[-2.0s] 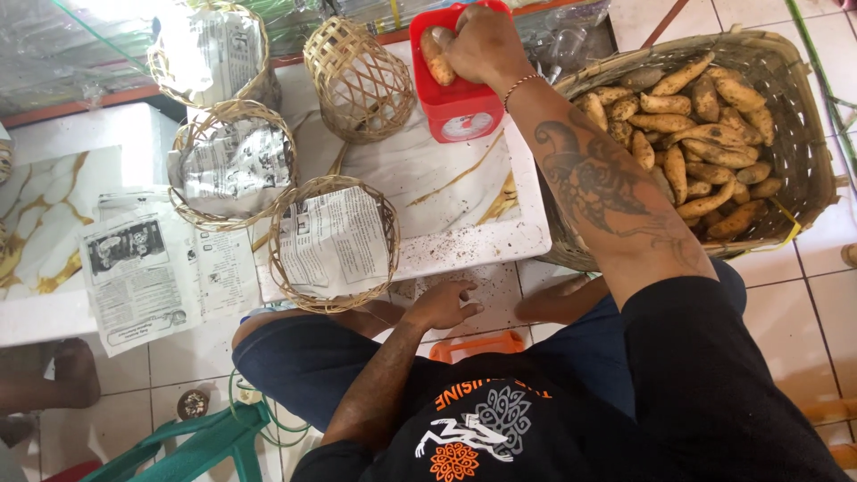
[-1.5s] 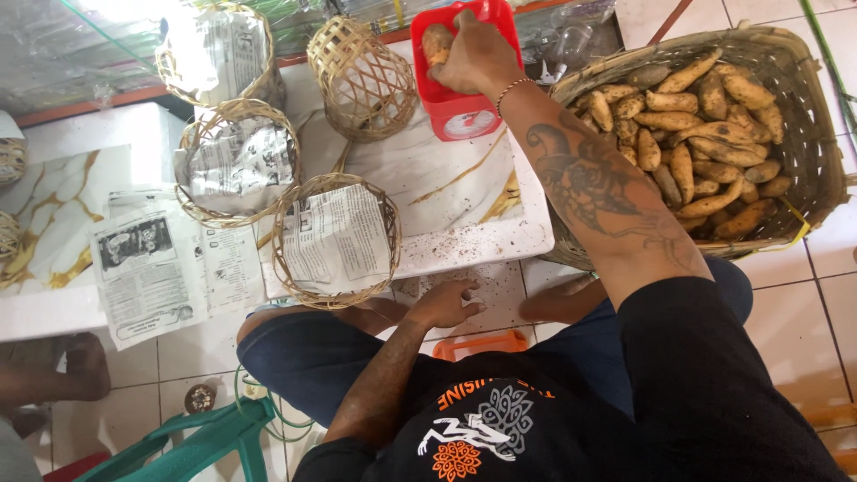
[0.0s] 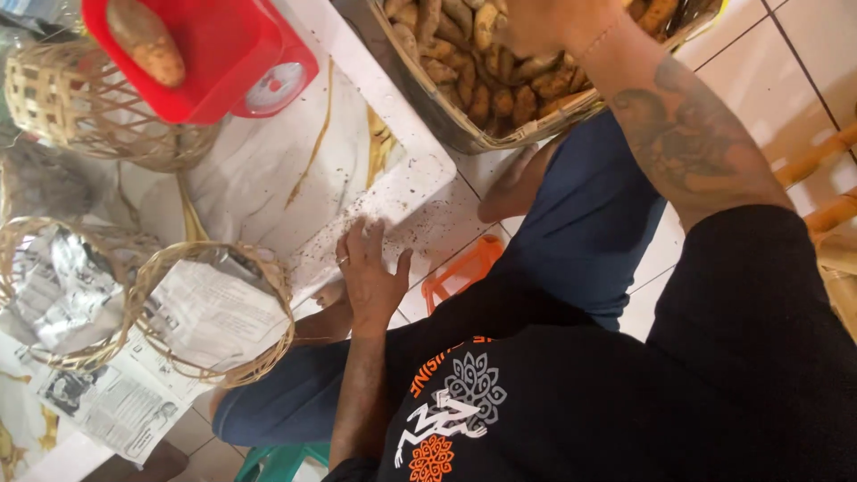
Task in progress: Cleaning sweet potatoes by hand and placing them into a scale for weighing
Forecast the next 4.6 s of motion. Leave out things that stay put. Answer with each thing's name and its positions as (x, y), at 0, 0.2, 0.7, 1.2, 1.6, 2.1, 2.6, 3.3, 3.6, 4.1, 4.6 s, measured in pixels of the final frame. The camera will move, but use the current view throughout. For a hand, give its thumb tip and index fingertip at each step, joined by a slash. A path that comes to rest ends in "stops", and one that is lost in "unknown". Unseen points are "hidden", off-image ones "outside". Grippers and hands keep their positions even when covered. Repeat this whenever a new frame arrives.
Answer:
long yellow speckled sweet potato: hidden hidden hidden hidden hidden hidden (477, 42) (484, 149) (466, 159) (459, 224) (415, 232)
left hand: (410, 249)/(380, 223) (391, 242)/(385, 222) (385, 238)/(384, 223) (385, 238)/(385, 224) (383, 237)/(384, 224) (386, 240)/(384, 227) (384, 240)/(384, 227) (500, 209)/(476, 156) (483, 224)/(471, 180) (467, 267)/(477, 239) (443, 256)/(433, 241)

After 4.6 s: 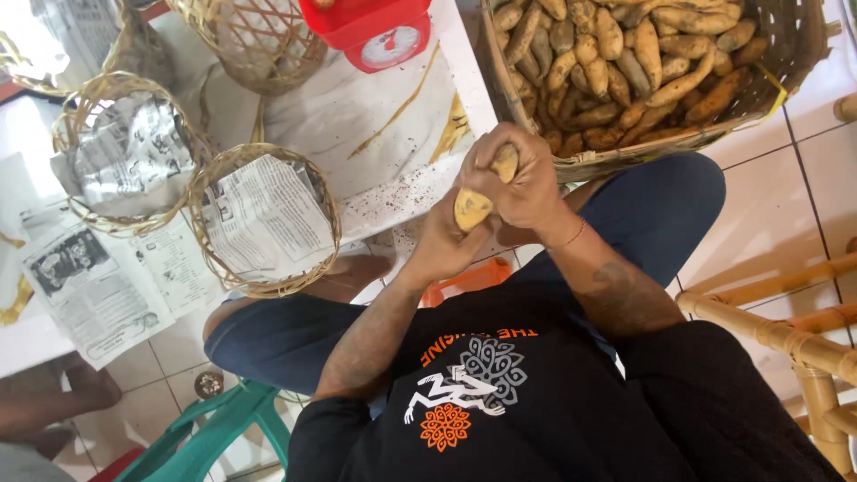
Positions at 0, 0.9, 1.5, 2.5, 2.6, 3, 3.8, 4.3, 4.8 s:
long yellow speckled sweet potato: (485, 189) (491, 232) (472, 190) (462, 215) (456, 190) (457, 205) (448, 160) (441, 175) (442, 158)
left hand: (496, 224)/(491, 207) (495, 264)/(500, 266) (500, 233)/(492, 221) (477, 257)/(472, 233) (475, 223)/(466, 207) (474, 256)/(466, 228) (467, 207)/(463, 184) (460, 221)/(454, 211) (461, 208)/(456, 190)
right hand: (463, 170)/(485, 164) (530, 207)/(490, 214) (444, 177)/(445, 174) (454, 225)/(449, 200) (426, 174)/(435, 162) (451, 199)/(460, 184) (417, 144)/(432, 124) (425, 154)/(431, 141) (418, 136)/(431, 128)

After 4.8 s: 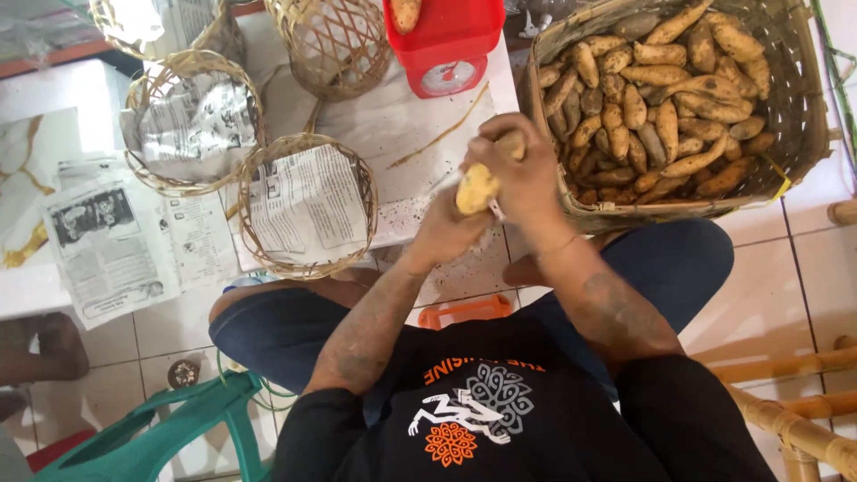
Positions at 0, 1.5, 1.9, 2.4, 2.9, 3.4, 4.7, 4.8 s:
long yellow speckled sweet potato: (487, 174) (492, 210) (502, 193) (484, 147) (463, 121) (503, 182) (498, 165) (499, 175)
left hand: (494, 225)/(491, 208) (498, 246)/(498, 242) (504, 236)/(502, 226) (475, 170)/(449, 121) (552, 140)/(509, 94) (537, 220)/(537, 195) (535, 148)/(520, 147) (542, 153)/(523, 148)
right hand: (474, 149)/(485, 145) (523, 184)/(498, 174) (557, 89)/(528, 106) (527, 151)/(525, 117) (479, 158)/(509, 108) (468, 194)/(480, 163) (469, 225)/(476, 203) (469, 233)/(472, 217)

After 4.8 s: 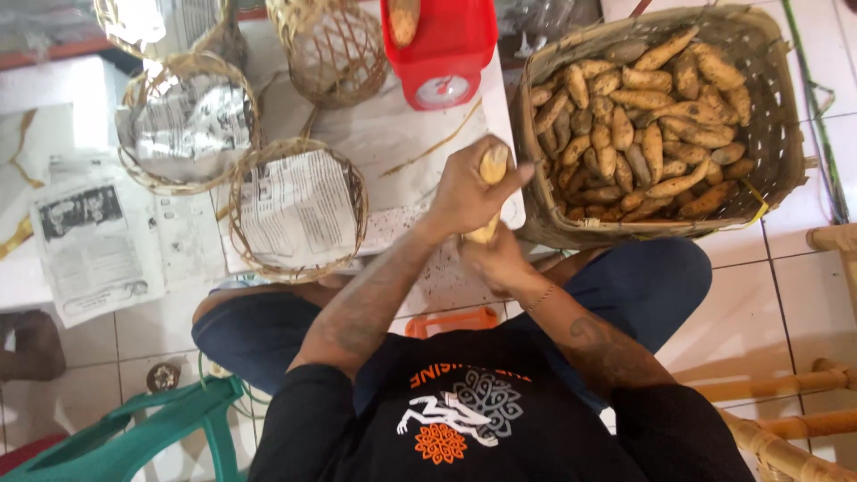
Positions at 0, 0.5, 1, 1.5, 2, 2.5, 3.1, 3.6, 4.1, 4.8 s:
long yellow speckled sweet potato: (487, 190) (477, 187) (483, 214) (471, 231) (497, 199) (495, 208) (501, 158) (490, 208) (484, 183) (490, 165)
left hand: (528, 170)/(510, 165) (504, 151)/(485, 155) (514, 207)/(504, 209) (444, 178)/(463, 215) (494, 238)/(486, 230) (503, 248)/(504, 231) (511, 216)/(495, 183) (505, 243)/(498, 229) (498, 196)/(482, 167) (505, 210)/(507, 171)
right hand: (457, 245)/(460, 230) (455, 236)/(463, 218) (471, 271)/(465, 255) (483, 268)/(469, 238) (546, 185)/(522, 168) (525, 169)/(507, 182) (468, 157)/(515, 116) (526, 172)/(502, 160) (486, 122)/(490, 112) (457, 151)/(489, 101)

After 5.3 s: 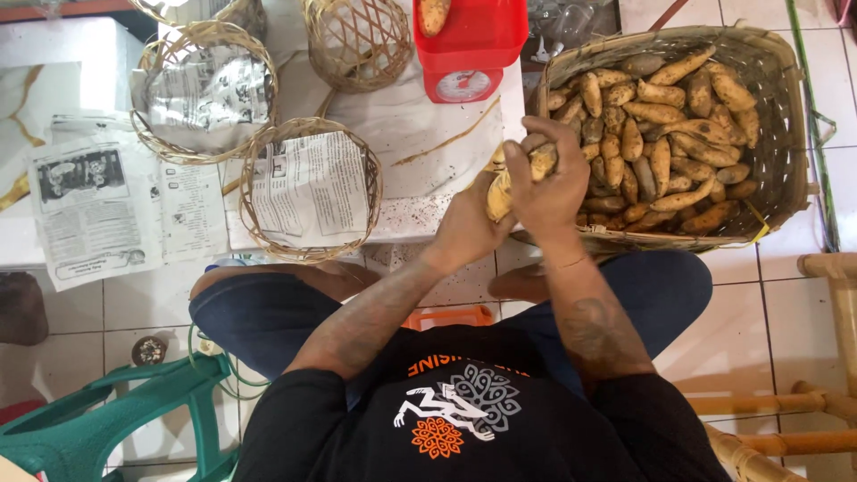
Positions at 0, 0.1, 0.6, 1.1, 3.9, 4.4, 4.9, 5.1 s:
long yellow speckled sweet potato: (517, 178) (518, 186) (521, 178) (537, 200) (507, 34) (508, 9) stops
left hand: (520, 213)/(508, 193) (521, 223)/(515, 206) (518, 241)/(516, 219) (521, 266)/(524, 240) (456, 274)/(452, 266) (458, 259)/(458, 241) (451, 253)/(448, 218) (449, 251)/(448, 221)
right hand: (509, 145)/(525, 121) (493, 160)/(513, 133) (485, 172)/(522, 133) (512, 167)/(529, 163) (606, 54)/(615, 22) unknown

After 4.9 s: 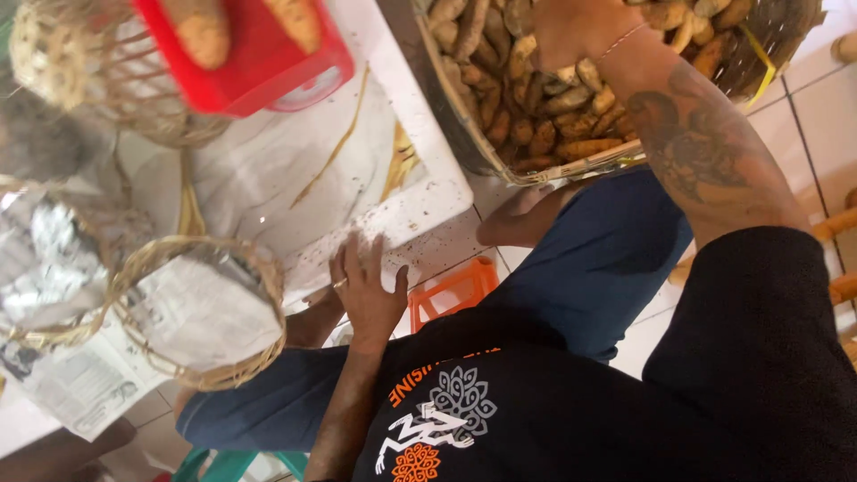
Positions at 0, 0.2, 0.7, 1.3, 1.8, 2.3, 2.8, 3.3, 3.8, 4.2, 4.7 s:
small yellow sweet potato: hidden hidden hidden hidden hidden hidden (490, 161) (460, 297) (438, 311) (418, 247) (411, 246)
left hand: (404, 264)/(381, 235) (400, 265)/(382, 239) (382, 257)/(383, 242) (384, 249)/(385, 238) (384, 246)/(386, 233) (388, 250)/(387, 235) (508, 201)/(469, 151) (476, 327)/(472, 321) (452, 336)/(436, 335) (446, 268)/(430, 253) (448, 280)/(434, 268)
right hand: (535, 71)/(546, 46) (541, 93)/(540, 81) (474, 132)/(483, 128) (469, 86)/(473, 81) (479, 81)/(488, 99) (489, 56)/(506, 55) (499, 140)/(500, 134) (441, 315)/(436, 303) (424, 347)/(410, 329) (377, 224)/(388, 236) (376, 233)/(376, 212)

